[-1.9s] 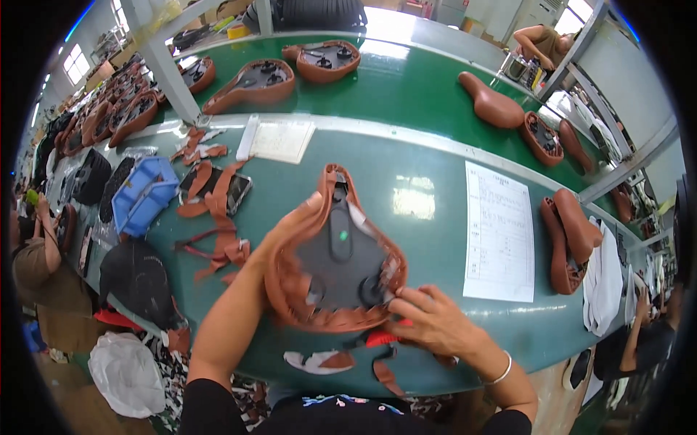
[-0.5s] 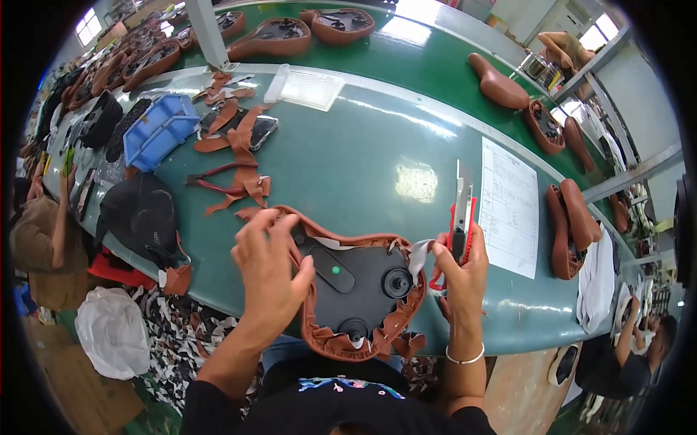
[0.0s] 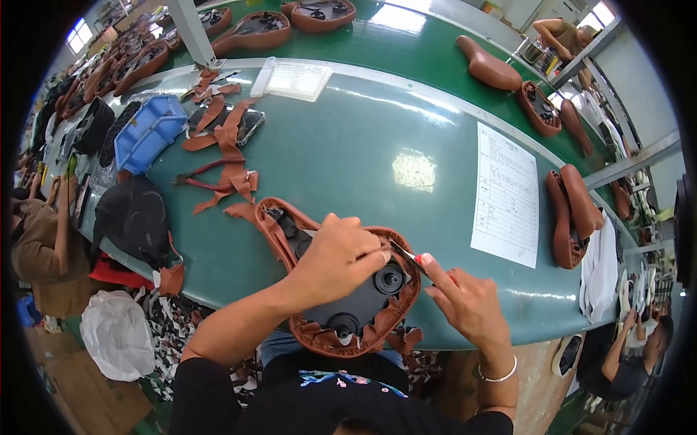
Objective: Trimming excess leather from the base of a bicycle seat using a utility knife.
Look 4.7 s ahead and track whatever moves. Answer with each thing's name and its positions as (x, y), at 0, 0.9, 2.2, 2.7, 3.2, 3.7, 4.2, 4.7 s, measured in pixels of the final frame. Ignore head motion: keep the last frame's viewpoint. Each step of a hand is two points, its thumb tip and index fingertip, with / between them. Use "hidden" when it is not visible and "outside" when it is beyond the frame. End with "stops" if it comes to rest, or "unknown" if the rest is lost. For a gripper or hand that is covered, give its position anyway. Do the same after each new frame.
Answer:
red utility knife: (417, 261) (418, 280) (422, 330) (480, 259) (472, 72) (370, 204) (430, 247) (398, 305)
brown bicycle seat: (343, 283) (344, 276) (353, 324) (345, 261) (349, 6) stops
brown bicycle seat: (490, 67) (490, 67) (490, 67) (490, 67) (446, 41) (375, 99) (327, 228) (318, 252)
left hand: (385, 255)/(370, 258) (388, 204)/(360, 216) (215, 108)/(244, 95) (319, 204)/(324, 213) (354, 166)/(349, 165) (313, 121)/(331, 123) (336, 174)/(333, 152) (304, 194)/(293, 182)
right hand: (432, 295)/(427, 257) (422, 302)/(429, 267) (421, 360)/(432, 325) (457, 274)/(474, 253) (460, 63)/(468, 60) (394, 202)/(389, 178) (438, 270)/(435, 236) (391, 335)/(415, 298)

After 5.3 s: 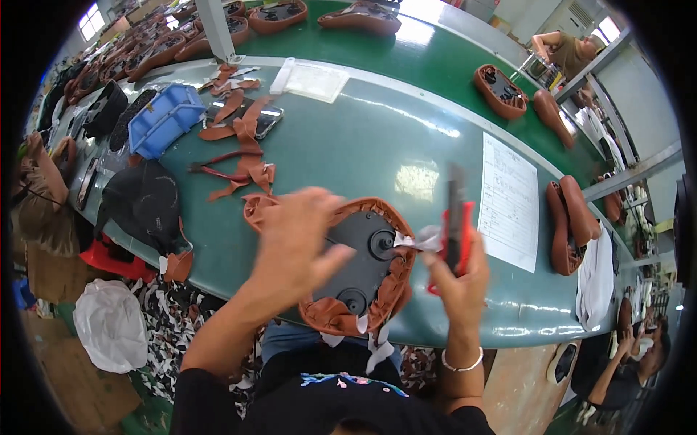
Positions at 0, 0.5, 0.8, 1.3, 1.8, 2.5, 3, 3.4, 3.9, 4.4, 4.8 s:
red utility knife: (456, 228) (424, 262) (422, 268) (432, 251) (431, 301) (422, 343) (514, 257) (487, 106) (471, 129) (443, 251) (421, 294)
brown bicycle seat: (346, 261) (351, 261) (348, 263) (350, 265) (344, 294) (361, 315) (362, 171) (355, 18) stops
brown bicycle seat: (501, 90) (501, 90) (501, 90) (501, 90) (501, 90) (501, 90) (501, 90) (469, 61) (427, 76) (365, 223) (357, 239)
left hand: (344, 250)/(337, 201) (390, 212)/(395, 221) (411, 229)/(414, 209) (325, 180)/(341, 197) (273, 189)/(283, 211) (228, 146)/(255, 145) (316, 139)/(317, 156) (406, 193)/(402, 189) (339, 120)/(356, 129) (379, 172)/(370, 172) (349, 186)/(339, 184)
right hand: (425, 254)/(446, 221) (428, 294)/(427, 259) (424, 292)/(432, 256) (456, 273)/(446, 244) (445, 337)/(442, 299) (412, 369)/(436, 338) (499, 267)/(503, 259) (475, 108)/(479, 103) (457, 131)/(458, 123) (449, 273)/(457, 233) (410, 323)/(427, 284)

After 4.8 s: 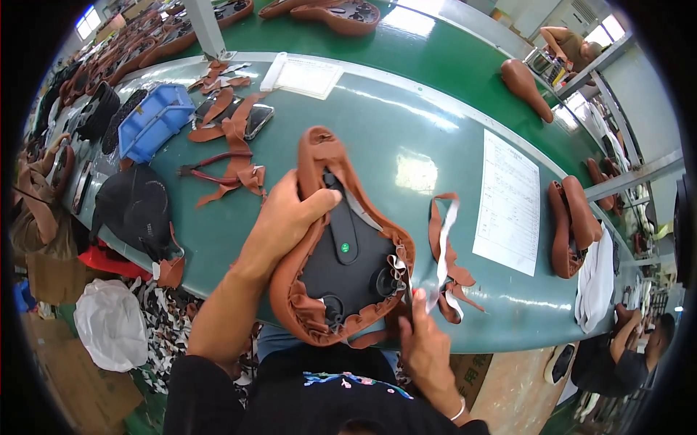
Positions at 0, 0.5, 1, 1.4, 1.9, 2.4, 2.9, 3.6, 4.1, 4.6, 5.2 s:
red utility knife: (413, 299) (472, 220) (432, 266) (404, 281) (403, 308) (403, 297) (449, 330) (501, 165) (470, 71) (522, 109) (363, 305)
brown bicycle seat: (340, 256) (324, 276) (330, 267) (337, 267) (341, 263) (335, 252) (336, 290) (315, 44) (321, 26) stops
brown bicycle seat: (525, 88) (525, 88) (525, 88) (525, 88) (525, 88) (525, 88) (525, 88) (525, 88) (484, 56) (505, 77) (375, 205)
left hand: (334, 193)/(325, 189) (281, 234)/(256, 205) (383, 231)/(365, 236) (350, 179)/(359, 187) (329, 217)/(311, 218) (308, 259)/(289, 205) (342, 348)/(301, 294) (300, 99)/(309, 87) (409, 173)/(407, 165) (416, 170)/(413, 166) (330, 168)/(328, 175)
right hand: (402, 328)/(419, 290) (451, 241)/(473, 207) (431, 285)/(438, 249) (409, 313)/(416, 277) (407, 341)/(417, 307) (396, 325)/(414, 290) (418, 347)/(451, 318) (487, 169)/(492, 167) (463, 63)/(469, 61) (519, 95)/(527, 98) (374, 315)/(355, 296)

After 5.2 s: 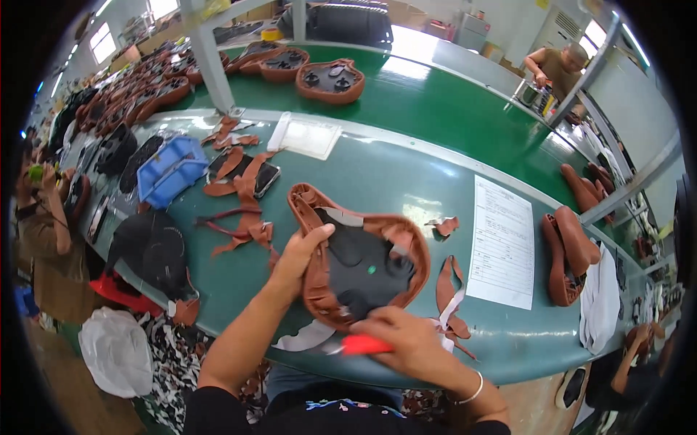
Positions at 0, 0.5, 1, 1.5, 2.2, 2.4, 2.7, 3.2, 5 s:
red utility knife: (362, 345) (421, 296) (427, 351) (421, 268) (465, 305) (424, 314) (392, 308) (379, 381) (460, 320)
brown bicycle seat: (359, 261) (334, 286) (324, 311) (333, 313) (335, 307) (317, 271) (314, 281) (335, 315) (354, 287)
left hand: (329, 223)/(329, 228) (349, 236)/(338, 229) (297, 267)/(291, 260) (367, 302)/(372, 263) (328, 283)/(312, 262) (296, 287)/(294, 242) (300, 301)/(280, 257) (360, 386)/(296, 324) (332, 248)/(328, 257)
right hand: (372, 354)/(353, 337) (426, 318)/(410, 289) (415, 367)/(429, 339) (395, 292)/(418, 254) (455, 324)/(473, 293) (426, 330)/(438, 298) (395, 332)/(398, 296) (372, 393)/(383, 365) (458, 329)/(469, 308)

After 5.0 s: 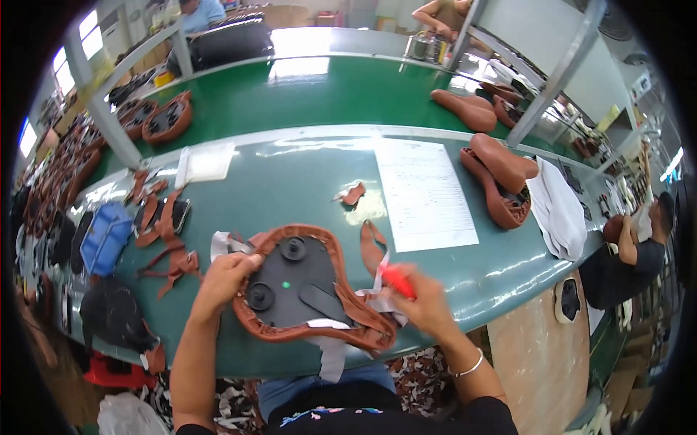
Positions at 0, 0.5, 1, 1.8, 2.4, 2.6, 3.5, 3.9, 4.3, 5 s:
red utility knife: (396, 281) (508, 176) (362, 302) (360, 303) (347, 251) (327, 268) (335, 311) (332, 310) (353, 295) (359, 290)
brown bicycle seat: (303, 287) (259, 98) stops
brown bicycle seat: (502, 162) (503, 159) (347, 215) (267, 296) (269, 325) (270, 322) (273, 313) (276, 287) (301, 353) (302, 296)
left hand: (253, 255)/(255, 265) (383, 236)/(380, 223) (285, 226)/(306, 224) (248, 257)/(249, 256) (221, 314)/(209, 304) (279, 308)/(258, 280) (175, 250)/(191, 260) (232, 237)/(232, 245) (202, 306)/(229, 315) (262, 320)/(232, 289)
right hand: (398, 290)/(402, 266) (506, 159)/(518, 163) (365, 294)/(361, 265) (372, 326)/(347, 298) (330, 285)/(331, 243) (324, 295)/(326, 257) (347, 338)/(336, 303) (352, 324)/(332, 294) (372, 308)/(335, 294) (377, 320)/(363, 286)

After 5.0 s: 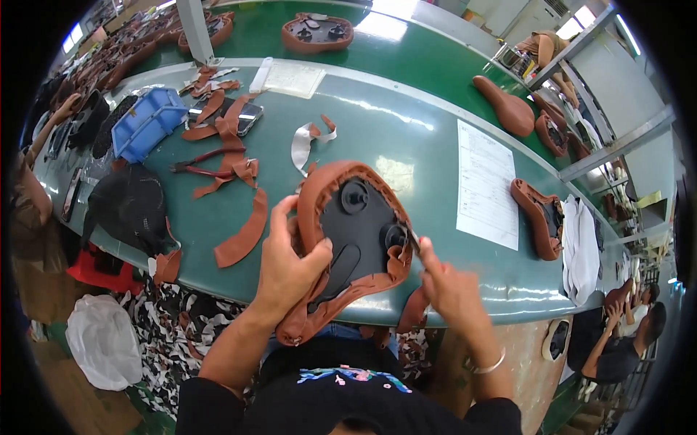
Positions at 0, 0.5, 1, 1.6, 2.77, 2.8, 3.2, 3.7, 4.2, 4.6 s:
red utility knife: (418, 250) (407, 337) (470, 203) (520, 119) (434, 224) (432, 230) (402, 285) (461, 196) (420, 238) (413, 262)
brown bicycle seat: (348, 239) (347, 263) (322, 242) (347, 42) stops
brown bicycle seat: (506, 108) (506, 108) (506, 108) (498, 94) (346, 198) (345, 198) (324, 223) (341, 248) (351, 242) (357, 239)
left hand: (325, 251)/(296, 209) (354, 310)/(310, 263) (292, 210)/(302, 187) (415, 191)/(413, 164) (356, 162)/(344, 153) (355, 162)/(344, 153) (316, 191)/(299, 175) (292, 223)/(257, 189) (387, 219)/(376, 225) (349, 147)/(349, 165)
right hand: (424, 284)/(424, 247) (413, 336)/(427, 307) (474, 209)/(483, 200) (512, 109)/(517, 108) (442, 242)/(421, 220) (441, 250)/(421, 227) (401, 303)/(419, 265) (434, 210)/(444, 190) (432, 259)/(431, 222) (425, 294)/(425, 257)

